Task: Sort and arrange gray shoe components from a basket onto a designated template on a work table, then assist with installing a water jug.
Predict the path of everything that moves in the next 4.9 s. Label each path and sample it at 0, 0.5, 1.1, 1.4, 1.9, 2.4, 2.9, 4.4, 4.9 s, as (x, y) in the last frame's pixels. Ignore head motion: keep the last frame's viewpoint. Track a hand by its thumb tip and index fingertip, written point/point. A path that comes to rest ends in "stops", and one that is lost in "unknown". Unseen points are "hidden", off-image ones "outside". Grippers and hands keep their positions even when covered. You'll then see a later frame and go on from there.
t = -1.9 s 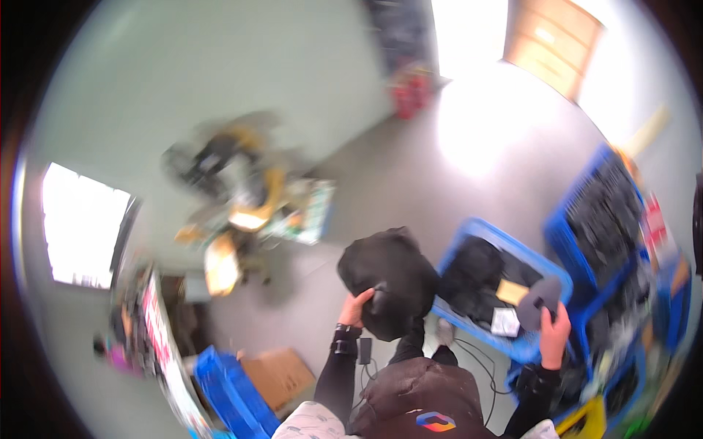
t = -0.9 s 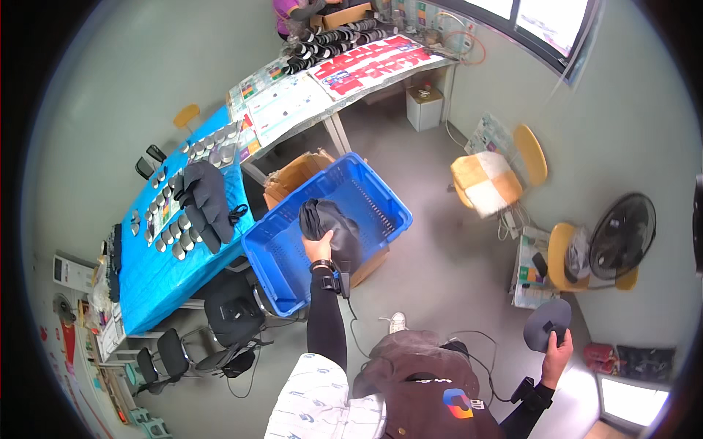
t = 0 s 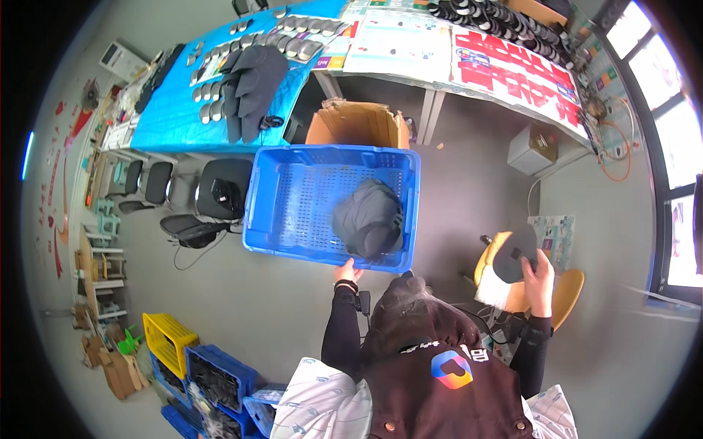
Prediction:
round gray fabric piece: (515, 254) (482, 201) (472, 138) (482, 111) (473, 106) (466, 116) (475, 101) (559, 106) (568, 90)
large blue plastic crate: (331, 206) (320, 207) (403, 104) stops
black shoe piece with white tip: hidden hidden hidden hidden hidden hidden hidden (457, 4) outside
left hand: (350, 256)/(350, 258) (349, 266)/(343, 267) (375, 243)/(368, 246) (361, 255)/(356, 249) (364, 221)/(356, 215) (354, 247)/(349, 251) (346, 247)/(340, 252) (465, 2)/(462, 7) outside
right hand: (523, 260)/(530, 249) (495, 200)/(499, 191) (484, 137)/(485, 133) (489, 107)/(487, 104) (482, 103)/(480, 99) (476, 113)/(475, 109) (483, 101)/(482, 92) (563, 105)/(568, 111) (574, 93)/(576, 92)

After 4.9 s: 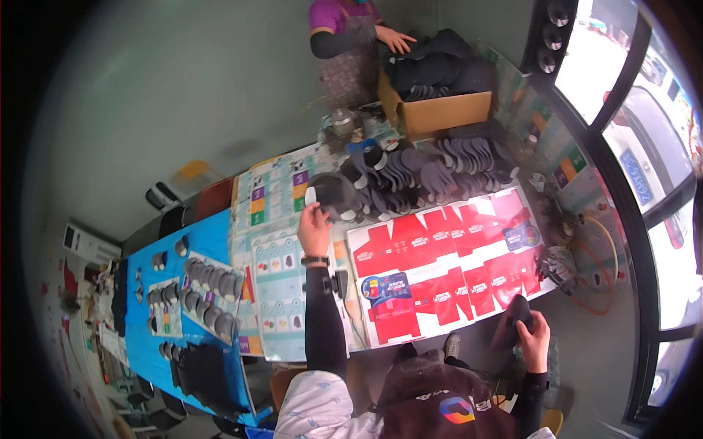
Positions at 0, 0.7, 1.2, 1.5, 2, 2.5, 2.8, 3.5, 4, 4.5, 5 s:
round gray fabric piece: (511, 323) (440, 383) (429, 387) (425, 393) (428, 385) (431, 401) (430, 412) (426, 417) (421, 436) (434, 422) (452, 424)
black shoe piece with white tip: (332, 194) (418, 337) (412, 356) (402, 368) (415, 359) (420, 377) (417, 384) (409, 389) (392, 422) (417, 395) (447, 395)
left hand: (319, 210)/(318, 204) (411, 347)/(404, 337) (399, 378)/(404, 364) (403, 394)/(396, 376) (387, 396)/(390, 387) (401, 411)/(393, 406) (389, 416)/(385, 407) (374, 418)/(379, 408) (370, 419)/(375, 406) (392, 428)/(378, 426) (409, 438)/(402, 434)
right hand: (520, 325)/(524, 315) (450, 370)/(453, 360) (421, 369)/(427, 355) (415, 376)/(428, 365) (449, 352)/(450, 354) (455, 368)/(457, 366) (461, 383)/(458, 379) (467, 392)/(462, 389) (466, 424)/(474, 413) (466, 385)/(460, 379) (482, 379)/(481, 376)

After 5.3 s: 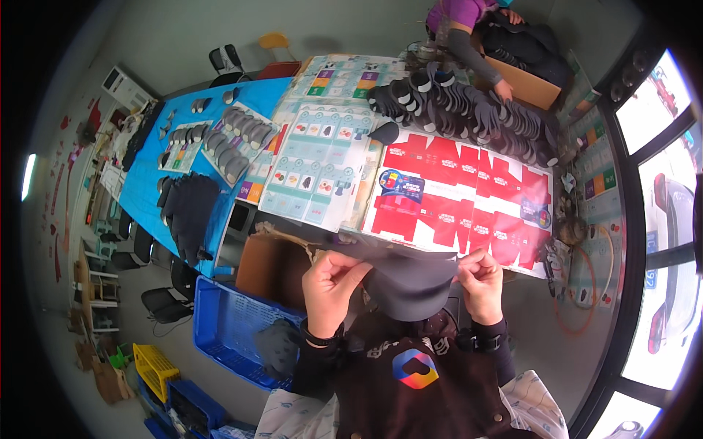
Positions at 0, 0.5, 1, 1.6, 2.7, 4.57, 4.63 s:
round gray fabric piece: (409, 290) (430, 279) (442, 256) (493, 195) (487, 198) (411, 218) (404, 218)
black shoe piece with white tip: (409, 262) (433, 254) (442, 233) (377, 99) (399, 84) stops
left hand: (365, 265)/(359, 265) (384, 255)/(377, 255) (429, 240)/(431, 231) (372, 97)/(367, 91) (375, 139)/(376, 153) (403, 229)/(399, 215) (394, 225)/(396, 223)
right hand: (458, 268)/(463, 266) (470, 261)/(475, 262) (466, 247)/(467, 235) (514, 219)/(515, 223) (508, 219)/(507, 224) (430, 207)/(429, 195) (423, 213)/(423, 203)

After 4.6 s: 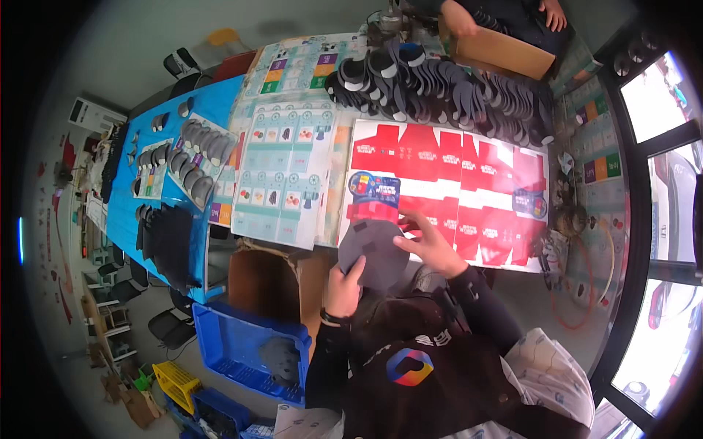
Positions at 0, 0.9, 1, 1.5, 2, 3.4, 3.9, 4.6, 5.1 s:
stack of gray fabric pieces: (280, 359) (280, 359) (280, 359) (280, 359) (280, 359) (272, 365) (262, 323) (283, 297) (295, 286)
round gray fabric piece: (373, 254) (376, 196) (376, 204) (372, 222) stops
round gray fabric piece: hidden hidden hidden hidden hidden hidden (270, 328) (419, 228) (416, 229)
left hand: (365, 259)/(368, 253) (361, 198)/(351, 201) (360, 205)/(351, 208) (358, 225)/(347, 228) (318, 281)/(311, 282) (265, 373)/(256, 368) (256, 332)/(252, 322) (274, 309)/(271, 300) (286, 295)/(284, 286)
right hand: (395, 246)/(395, 228) (393, 202)/(401, 201) (394, 210)/(402, 207) (386, 228)/(397, 227) (386, 207)/(379, 208) (318, 301)/(319, 295) (270, 328)/(281, 322) (435, 232)/(435, 231) (431, 231)/(431, 229)

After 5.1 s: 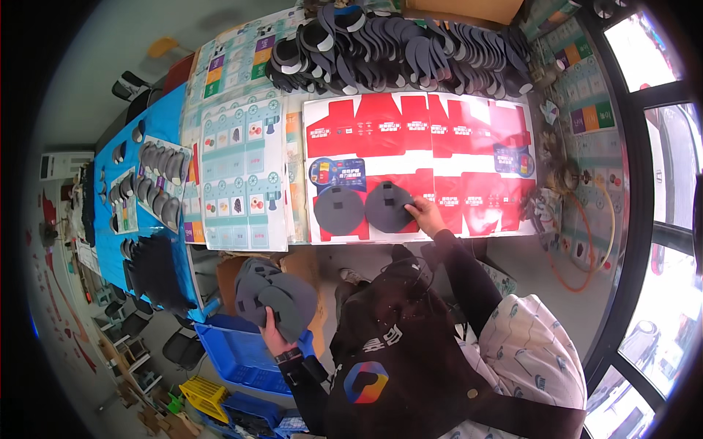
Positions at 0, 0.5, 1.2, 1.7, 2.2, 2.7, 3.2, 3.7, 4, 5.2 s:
stack of gray fabric pieces: (275, 296) (290, 277) (313, 245) (283, 265) (300, 260) (304, 260) (319, 246) (368, 210) (363, 200) (327, 220)
round gray fabric piece: hidden hidden (405, 216) (439, 210) (437, 207) (437, 208) (436, 206) (443, 205) stops
round gray fabric piece: hidden hidden hidden hidden hidden hidden hidden (385, 229) (422, 223) (495, 205)
left hand: (268, 309)/(265, 299) (280, 289)/(276, 278) (302, 242)/(296, 230) (270, 274)/(266, 262) (285, 273)/(279, 260) (287, 275)/(281, 262) (300, 260)/(296, 248) (346, 221)/(336, 209) (339, 220)/(335, 210) (303, 237)/(302, 226)
right hand: (406, 207)/(406, 204) (392, 187)/(385, 193) (434, 222)/(433, 216) (458, 206)/(454, 203) (460, 202)/(455, 200) (457, 202)/(452, 201) (443, 197)/(443, 191) (396, 231)/(410, 227) (428, 225)/(428, 217) (492, 213)/(497, 206)

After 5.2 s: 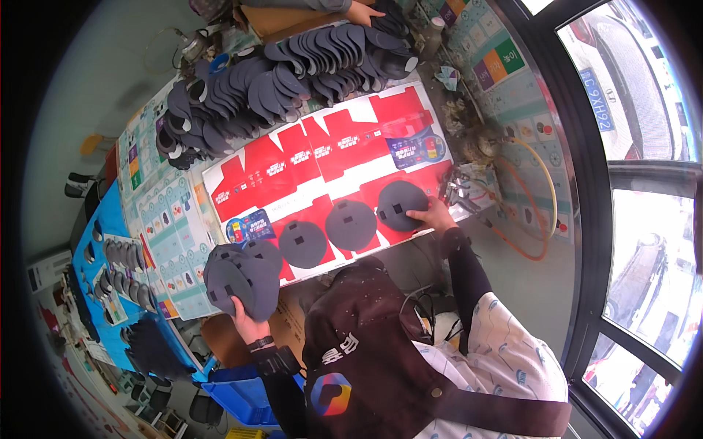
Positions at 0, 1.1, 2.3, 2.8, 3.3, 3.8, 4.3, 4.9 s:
stack of gray fabric pieces: (242, 280) (239, 265) (212, 292) (212, 291) (212, 289) (205, 260) (212, 284) hidden
round gray fabric piece: hidden (239, 267) (245, 205) (249, 205) (241, 208) stops
round gray fabric piece: hidden hidden (223, 297) (223, 295) (222, 295) (232, 262) (290, 194) (285, 189)
left hand: (231, 299)/(231, 287) (231, 273)/(231, 262) (207, 305)/(205, 296) (208, 303)/(205, 294) (207, 301)/(205, 292) (208, 270)/(208, 261) (201, 290)/(201, 280) unknown
right hand: (409, 212)/(417, 200) (238, 254)/(245, 245) (261, 208)/(263, 209) (263, 209)/(270, 208) (242, 207)/(245, 205) (234, 253)/(241, 237) (296, 185)/(299, 181) (288, 183)/(297, 177)

